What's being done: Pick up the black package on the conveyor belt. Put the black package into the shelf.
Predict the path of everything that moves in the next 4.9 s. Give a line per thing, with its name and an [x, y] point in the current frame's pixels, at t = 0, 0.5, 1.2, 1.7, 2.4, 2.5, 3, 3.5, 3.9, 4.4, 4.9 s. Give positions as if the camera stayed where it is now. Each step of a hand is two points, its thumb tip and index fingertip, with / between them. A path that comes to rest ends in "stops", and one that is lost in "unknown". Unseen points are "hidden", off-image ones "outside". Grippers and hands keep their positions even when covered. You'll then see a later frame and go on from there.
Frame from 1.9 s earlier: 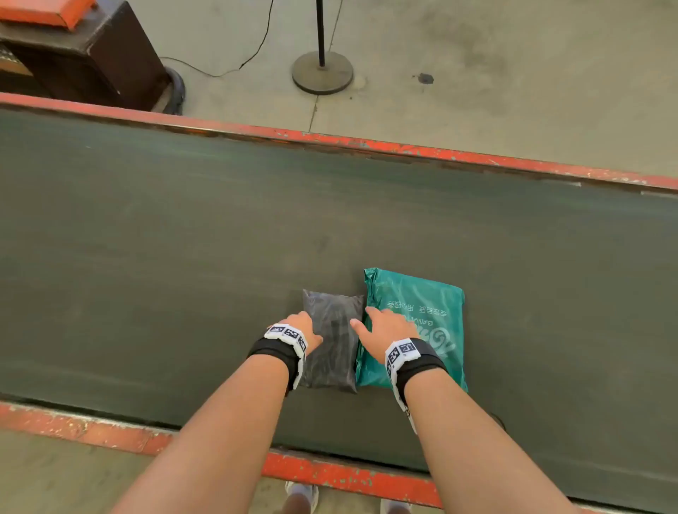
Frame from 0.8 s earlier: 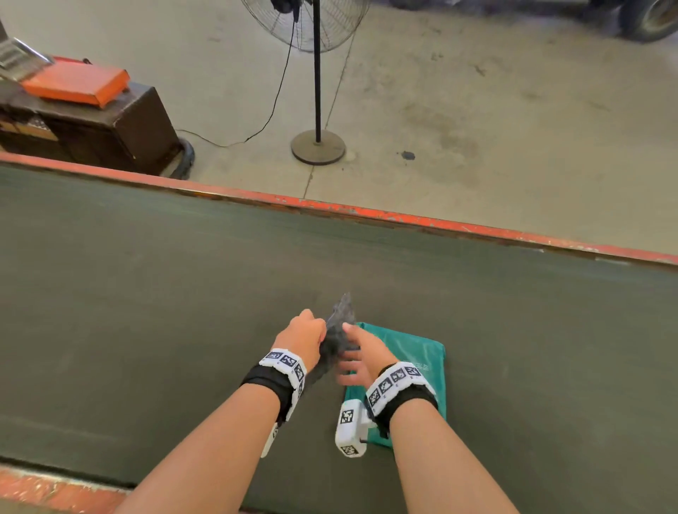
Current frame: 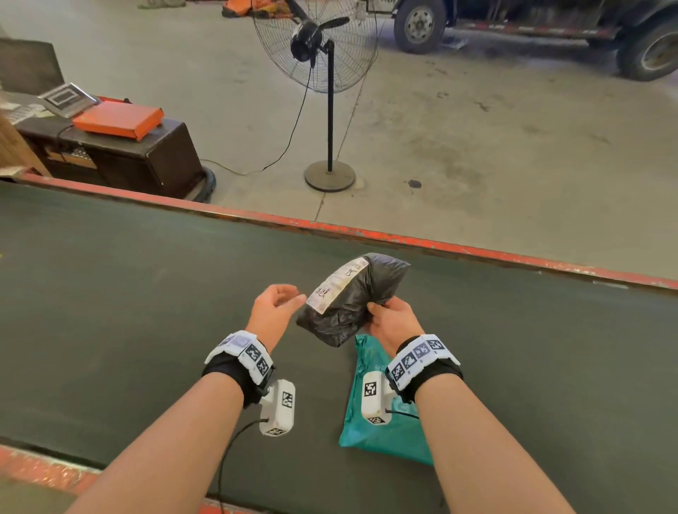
black plastic package with white label: [353, 298] [352, 290] [377, 296] [401, 313] [435, 305] [438, 305] [442, 305] [436, 316] [445, 318] [446, 304] [356, 338]
left hand: [305, 299]/[298, 294] [344, 328]/[337, 311] [372, 313]/[364, 287] [405, 317]/[391, 293] [433, 327]/[426, 297] [434, 318]/[426, 291] [430, 315]/[425, 293] [425, 317]/[425, 302] [435, 319]/[434, 304] [440, 308]/[434, 294] [346, 345]/[341, 329]
right hand: [368, 311]/[361, 301] [380, 280]/[365, 285] [385, 314]/[385, 304] [420, 308]/[417, 309] [444, 303]/[438, 299] [446, 304]/[441, 298] [459, 304]/[453, 293] [439, 328]/[437, 308] [452, 320]/[448, 304] [452, 299]/[445, 294] [361, 325]/[358, 320]

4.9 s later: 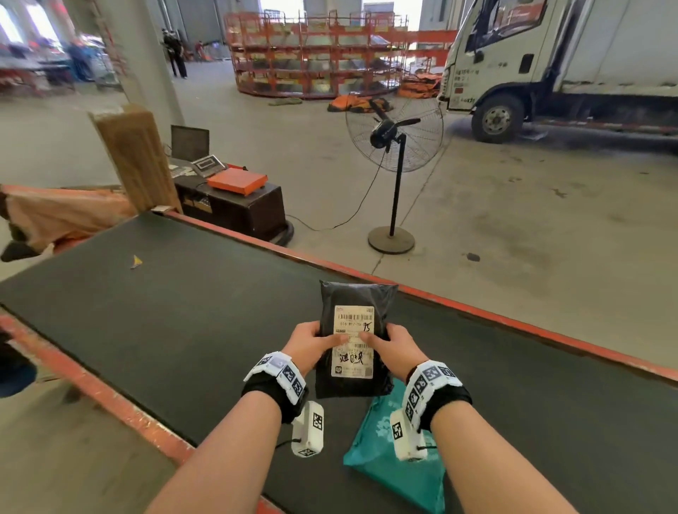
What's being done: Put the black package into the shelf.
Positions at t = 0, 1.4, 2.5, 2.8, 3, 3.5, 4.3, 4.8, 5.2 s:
black plastic package with white label: [355, 339] outside hidden hidden hidden hidden hidden hidden hidden
left hand: [346, 340]/[346, 331] outside unknown
right hand: [361, 333]/[362, 331] outside unknown

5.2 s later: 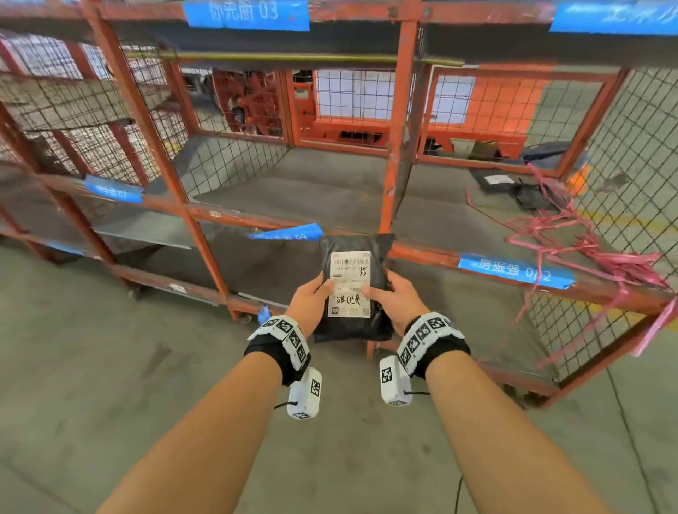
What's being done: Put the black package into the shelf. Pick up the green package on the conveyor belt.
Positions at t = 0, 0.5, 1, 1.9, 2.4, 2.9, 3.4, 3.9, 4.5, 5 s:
black plastic package with white label: [354, 288] [337, 240] [333, 211] [307, 178] [307, 171] [315, 165] [327, 145] stops
left hand: [331, 283]/[338, 276] [323, 256]/[326, 252] [320, 228]/[310, 229] [320, 231]/[324, 209] [315, 225]/[316, 214] [319, 215]/[325, 202] [324, 212]/[321, 202] [324, 200]/[315, 197] [324, 200]/[320, 196] [368, 225]/[366, 228]
right hand: [361, 293]/[360, 276] [344, 256]/[343, 250] [329, 240]/[334, 235] [320, 228]/[348, 210] [319, 220]/[332, 207] [325, 223]/[328, 219] [345, 209]/[354, 203] [344, 192]/[353, 197] [345, 185]/[350, 191] [401, 219]/[412, 229]

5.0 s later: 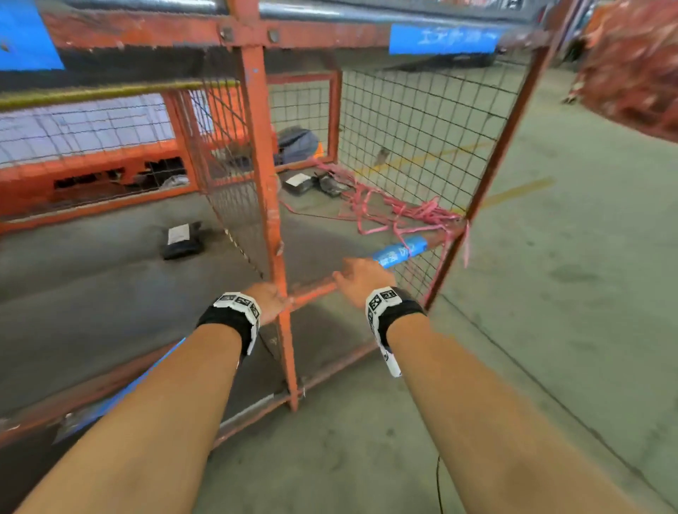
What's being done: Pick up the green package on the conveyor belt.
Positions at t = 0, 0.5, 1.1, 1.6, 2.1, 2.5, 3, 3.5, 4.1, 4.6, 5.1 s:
left hand: [289, 298]/[279, 300] [526, 350]/[502, 349] outside outside unknown
right hand: [335, 272]/[345, 275] [653, 367]/[663, 357] outside unknown

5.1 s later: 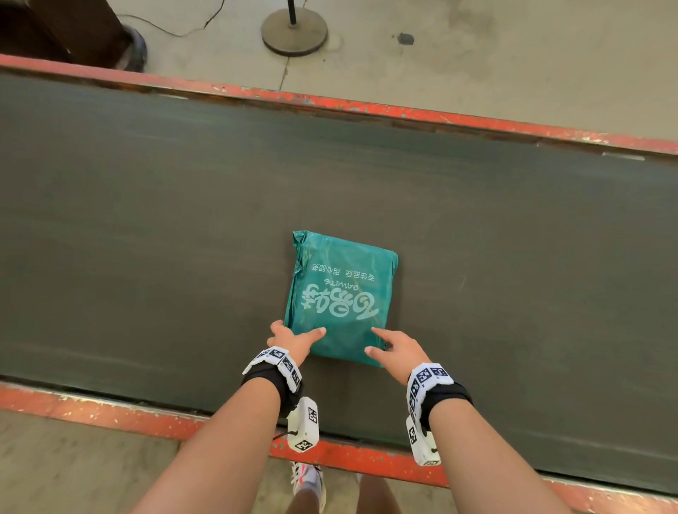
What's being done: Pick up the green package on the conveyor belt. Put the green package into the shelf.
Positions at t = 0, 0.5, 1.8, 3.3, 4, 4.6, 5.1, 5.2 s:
green plastic package: [341, 298] [348, 302] [322, 261] [353, 230] [386, 201] [400, 237] [404, 224] [405, 221]
left hand: [328, 327]/[284, 323] [337, 337]/[322, 336] [251, 339]/[268, 326] [305, 246]/[312, 215] [359, 287]/[345, 230] [376, 286]/[362, 251] [383, 270]/[359, 232] [384, 266]/[362, 230]
right hand: [365, 347]/[372, 327] [365, 350]/[372, 333] [326, 291]/[333, 272] [400, 278]/[404, 163] [450, 253]/[464, 199] [476, 271]/[505, 173] [521, 282]/[519, 165] [525, 282]/[520, 160]

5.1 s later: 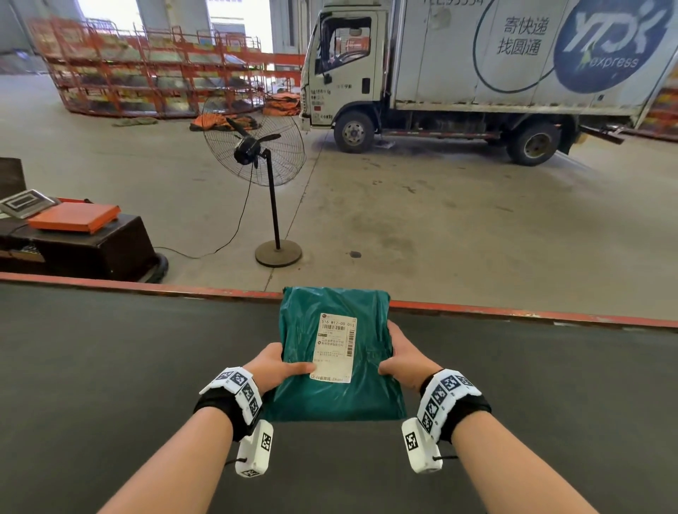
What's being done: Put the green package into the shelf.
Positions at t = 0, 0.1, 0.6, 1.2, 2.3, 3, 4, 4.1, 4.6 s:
green plastic package: [335, 354] [335, 353] [333, 345] [336, 346] [332, 357] [271, 364] hidden hidden hidden
left hand: [318, 367]/[310, 357] [319, 366]/[311, 355] [312, 354]/[310, 347] [308, 353]/[309, 346] [305, 364]/[302, 355] [245, 375]/[240, 369] unknown
right hand: [381, 370]/[372, 320] [383, 370]/[372, 318] [382, 364]/[371, 311] [379, 363]/[376, 312] [358, 371]/[362, 358] [294, 348]/[302, 338] unknown

